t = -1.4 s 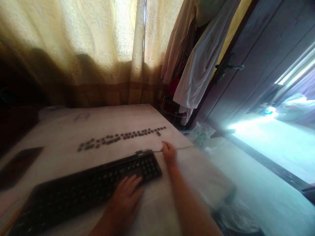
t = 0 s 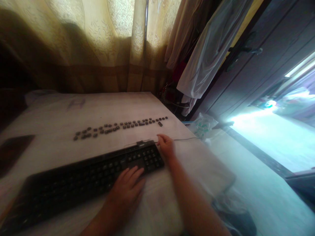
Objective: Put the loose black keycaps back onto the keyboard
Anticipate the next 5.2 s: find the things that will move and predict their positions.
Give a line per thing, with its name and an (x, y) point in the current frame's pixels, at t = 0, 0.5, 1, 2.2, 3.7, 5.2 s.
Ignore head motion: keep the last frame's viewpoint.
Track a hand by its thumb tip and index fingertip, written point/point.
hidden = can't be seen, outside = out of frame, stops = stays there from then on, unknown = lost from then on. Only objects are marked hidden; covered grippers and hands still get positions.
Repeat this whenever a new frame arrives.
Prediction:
black keycap puller with wire loops: (140, 143) (140, 143) (140, 143) (150, 132) (155, 148) (154, 145)
left hand: (139, 188)/(145, 181) (140, 186)/(144, 180) (143, 188)/(145, 181) (138, 187)/(145, 180) (151, 183)/(155, 166) (155, 183)/(155, 165)
right hand: (159, 137)/(155, 136) (158, 137)/(155, 136) (159, 137)/(155, 136) (152, 135)/(149, 135) (153, 152)/(152, 152) (152, 148)/(150, 148)

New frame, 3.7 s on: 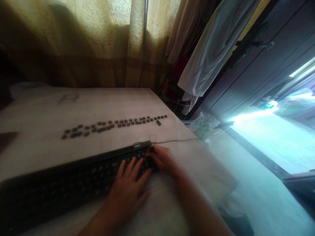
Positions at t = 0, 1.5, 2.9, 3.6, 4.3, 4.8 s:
black keycap puller with wire loops: (151, 149) (150, 146) (172, 142) stops
small black keycap: hidden hidden hidden (138, 169) (150, 168) (150, 155)
left hand: (145, 187)/(151, 169) (149, 188)/(150, 168) (138, 173)/(141, 169) (139, 173)/(141, 166) (142, 179)/(145, 174) (135, 180)/(140, 173)
right hand: (149, 153)/(148, 154) (148, 149)/(145, 149) (162, 152)/(157, 149) (142, 177)/(139, 168) (153, 171)/(149, 167) (151, 158)/(147, 155)

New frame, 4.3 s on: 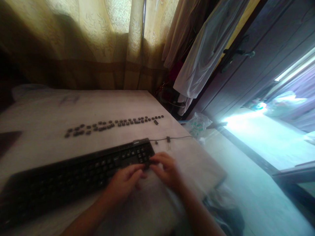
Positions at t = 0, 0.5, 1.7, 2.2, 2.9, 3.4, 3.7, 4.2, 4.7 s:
small black keycap: (149, 161) (148, 152) stops
left hand: (142, 170)/(144, 167) (136, 172)/(140, 166) stops
right hand: (151, 164)/(148, 160) (149, 154)/(146, 151) (149, 154)/(147, 153) (150, 153)/(145, 150) (150, 153)/(148, 154) (149, 154)/(148, 154) (150, 154)/(146, 153) (153, 149)/(147, 147) (154, 155)/(147, 152)

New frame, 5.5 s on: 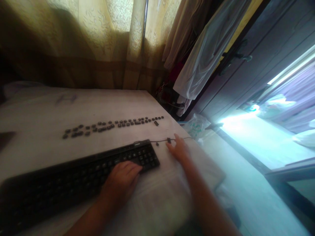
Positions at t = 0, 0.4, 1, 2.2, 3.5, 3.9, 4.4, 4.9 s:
black keycap puller with wire loops: (169, 140) (171, 139) (157, 146) (150, 150) (152, 160) (170, 144) hidden hidden
small black keycap: hidden hidden hidden hidden hidden (164, 154) (168, 149) hidden
left hand: (137, 173)/(142, 169) (136, 174)/(142, 170) (137, 174)/(143, 170) (135, 173)/(144, 168) (138, 170)/(139, 168) (138, 173)/(140, 169) (139, 176)/(144, 172) (139, 180)/(145, 176)
right hand: (168, 143)/(173, 135) (171, 144)/(169, 141) (149, 151)/(150, 149) (146, 152)/(146, 154) (143, 164)/(143, 166) (161, 147)/(162, 147) (167, 150)/(170, 148) (157, 145)/(155, 144)

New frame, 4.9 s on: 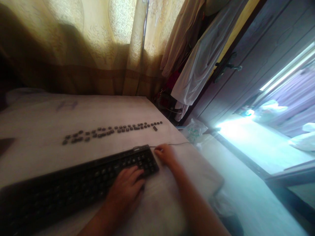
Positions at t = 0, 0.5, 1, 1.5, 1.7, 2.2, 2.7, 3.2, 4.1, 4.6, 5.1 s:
small black keycap: (156, 149) (157, 149) (148, 154) stops
right hand: (156, 151)/(154, 150) (157, 153)/(154, 150) (149, 157)/(145, 154) (149, 157)/(144, 157) (150, 156)/(144, 157) (149, 155)/(146, 158) (148, 154)/(147, 156) (148, 155)/(147, 157) (153, 158)/(147, 155) (143, 159)/(141, 157) (146, 152)/(143, 153)

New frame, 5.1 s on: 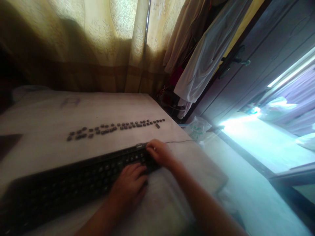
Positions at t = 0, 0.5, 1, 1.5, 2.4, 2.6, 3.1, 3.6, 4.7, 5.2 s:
small black keycap: hidden (160, 153) (161, 155) (153, 156) (146, 157) (147, 156) (147, 157) (148, 157) hidden hidden
black keycap: (146, 184) (145, 182) (144, 182) (144, 182) (144, 183) (144, 182) (145, 183) hidden (142, 169) (139, 170)
left hand: (143, 183)/(148, 179) (143, 182)/(146, 179) (143, 183)/(144, 181) (143, 183)/(144, 181) (143, 183)/(144, 181) (143, 183)/(144, 182) (143, 183)/(144, 182) (142, 179)/(145, 177) (139, 174)/(139, 160) (139, 173)/(137, 157)
right hand: (148, 149)/(145, 149) (161, 151)/(158, 153) (161, 157)/(158, 155) (154, 159)/(152, 155) (148, 157)/(145, 157) (148, 158)/(145, 158) (148, 157)/(146, 160) (155, 155)/(151, 154) (145, 172)/(139, 165) (144, 172)/(136, 168)

